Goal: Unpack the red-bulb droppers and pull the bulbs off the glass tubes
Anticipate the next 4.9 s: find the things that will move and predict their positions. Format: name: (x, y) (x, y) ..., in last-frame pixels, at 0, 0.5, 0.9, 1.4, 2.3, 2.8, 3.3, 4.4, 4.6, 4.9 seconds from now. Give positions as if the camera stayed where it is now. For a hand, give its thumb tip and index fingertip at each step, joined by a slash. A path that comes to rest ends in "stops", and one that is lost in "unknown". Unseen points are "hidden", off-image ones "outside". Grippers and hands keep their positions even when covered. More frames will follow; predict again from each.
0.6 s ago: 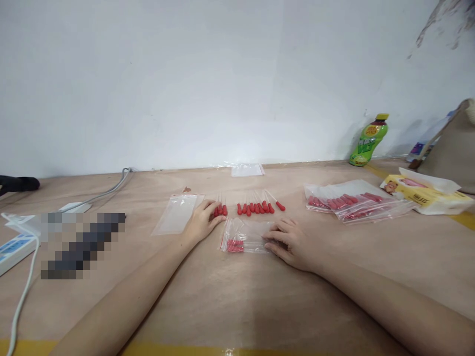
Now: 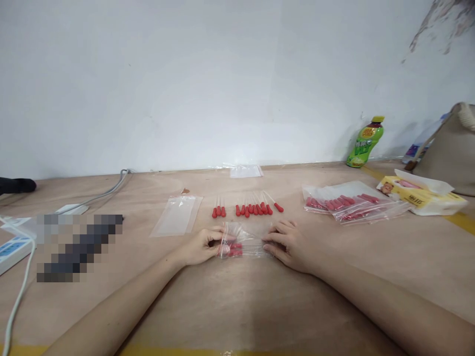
clear zip bag: (246, 240) (245, 241) (244, 242) (243, 241) (243, 241) (243, 241) (247, 247) (197, 194) (179, 209) (183, 208)
clear zip bag: (342, 202) (342, 202) (342, 202) (342, 202) (342, 202) (342, 202) (342, 202) (341, 196) (325, 188) (262, 218)
bunch of red-bulb droppers: (237, 250) (234, 246) (231, 244) (174, 186) (212, 210) stops
left hand: (231, 250)/(239, 244) (231, 251)/(229, 247) (228, 249)/(227, 246) (175, 192)/(172, 188) (213, 217)/(212, 204) (216, 216)/(217, 206) (237, 263)/(248, 232) (190, 203)/(182, 204) (173, 209)/(163, 203) (191, 198)/(185, 191)
right hand: (268, 246)/(263, 243) (268, 249)/(261, 245) (267, 259)/(256, 243) (267, 260)/(257, 244) (267, 260)/(257, 244) (267, 261)/(257, 244) (269, 266)/(255, 244) (332, 200)/(331, 203) (330, 189)/(328, 191) (283, 223)/(276, 226)

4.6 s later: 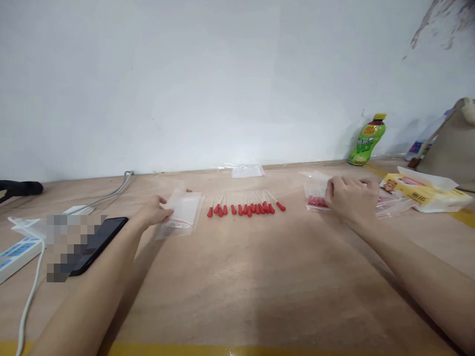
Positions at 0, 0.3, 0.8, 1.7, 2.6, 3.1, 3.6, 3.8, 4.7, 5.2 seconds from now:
clear zip bag: (327, 186) (265, 216) (254, 272) (258, 271) (259, 275) (262, 279) (256, 274) (255, 264) (256, 244) (258, 244)
left hand: (176, 209)/(167, 203) (194, 198)/(188, 192) (244, 236)/(253, 230) (244, 233)/(243, 240) (237, 239)/(247, 234) (240, 246)/(247, 247) (235, 250)/(237, 249) (233, 249)/(235, 251) (240, 248)/(246, 231) (246, 252)/(252, 239)
right hand: (332, 187)/(330, 189) (285, 222)/(278, 224) (273, 255)/(267, 269) (249, 233)/(252, 234) (252, 231)/(248, 237) (247, 240)/(249, 244) (249, 234)/(250, 234) (255, 258)/(259, 246) (274, 247)/(267, 241) (275, 247)/(267, 239)

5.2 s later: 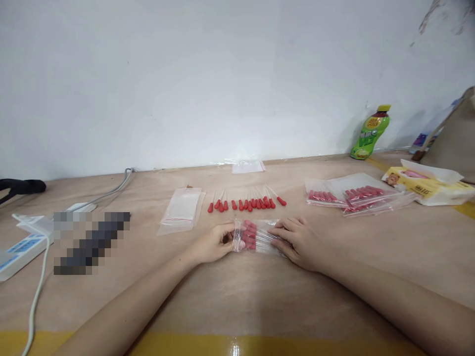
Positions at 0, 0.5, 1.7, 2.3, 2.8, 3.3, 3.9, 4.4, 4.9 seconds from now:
bunch of red-bulb droppers: (249, 240) (248, 239) (173, 185) (211, 198) (213, 202) stops
bunch of red-bulb droppers: hidden hidden (249, 232) (249, 232) (249, 232) (249, 232) (247, 237) (222, 220) (197, 184)
left hand: (247, 246)/(253, 233) (245, 247)/(246, 238) (173, 192)/(171, 181) (209, 197)/(215, 196) (212, 207)/(217, 191) (230, 229)/(231, 229) (247, 242)/(244, 235) (220, 225)/(221, 215) (192, 191)/(198, 185)

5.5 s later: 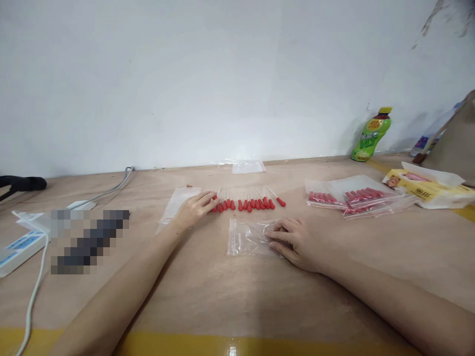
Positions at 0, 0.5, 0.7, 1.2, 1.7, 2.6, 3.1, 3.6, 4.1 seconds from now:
clear zip bag: (252, 237) (252, 238) (253, 238) (250, 240) (246, 240) (182, 202) (187, 199) (184, 203) (184, 203)
clear zip bag: (324, 194) (324, 194) (324, 194) (324, 194) (324, 194) (313, 204) (307, 209) (262, 239) (259, 240)
bunch of red-bulb droppers: (213, 199) (209, 202) (204, 205) stops
left hand: (210, 203)/(220, 203) (213, 212)/(220, 202) (212, 210)/(213, 193) (226, 227)/(225, 220) (235, 232)/(231, 231) (195, 207)/(189, 199) (193, 203)/(191, 197) (239, 240)/(238, 240) (242, 248)/(238, 239)
right hand: (274, 245)/(265, 238) (274, 245)/(265, 237) (274, 245)/(265, 237) (272, 252)/(264, 237) (271, 254)/(265, 235) unknown

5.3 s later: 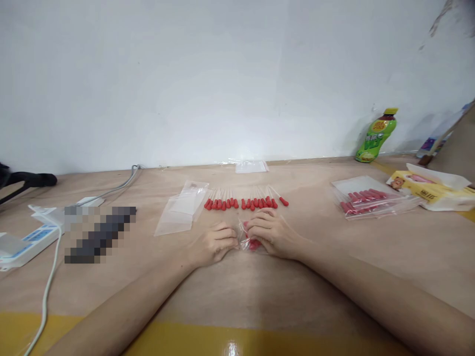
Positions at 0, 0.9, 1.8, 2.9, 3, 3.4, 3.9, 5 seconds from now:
bunch of red-bulb droppers: hidden (247, 242) (249, 239) (234, 239) (233, 239) (228, 235) (186, 200) (206, 202)
left hand: (235, 245)/(240, 249) (229, 242)/(231, 245) (245, 247)/(245, 241) (231, 234)/(238, 233) (233, 238)/(239, 235) (226, 234)/(229, 233) (183, 203)/(180, 197) (210, 198)/(209, 195)
right hand: (255, 235)/(248, 242) (274, 248)/(266, 230) (273, 240)/(267, 233) stops

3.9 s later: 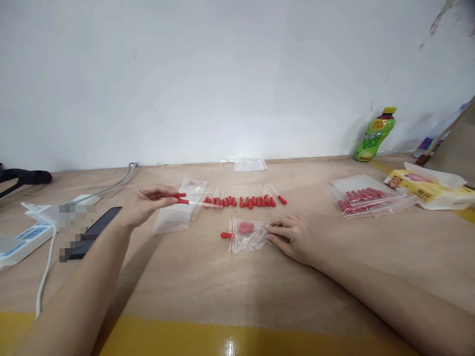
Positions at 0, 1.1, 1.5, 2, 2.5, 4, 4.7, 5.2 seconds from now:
bunch of red-bulb droppers: (183, 198) (204, 200) stops
single red-bulb dropper: (227, 235) (227, 235) (227, 235) (230, 237) (196, 207) (202, 199) stops
bunch of red-bulb droppers: (247, 227) (247, 227) (247, 227) (247, 227) (247, 227) (244, 229) (232, 227) (178, 175)
left hand: (180, 201)/(177, 195) (208, 196)/(206, 193) (212, 194)/(210, 192) (224, 236)/(227, 230) (193, 206)/(191, 205) (244, 235)/(242, 231) (231, 233)/(233, 230) (181, 178)/(177, 171)

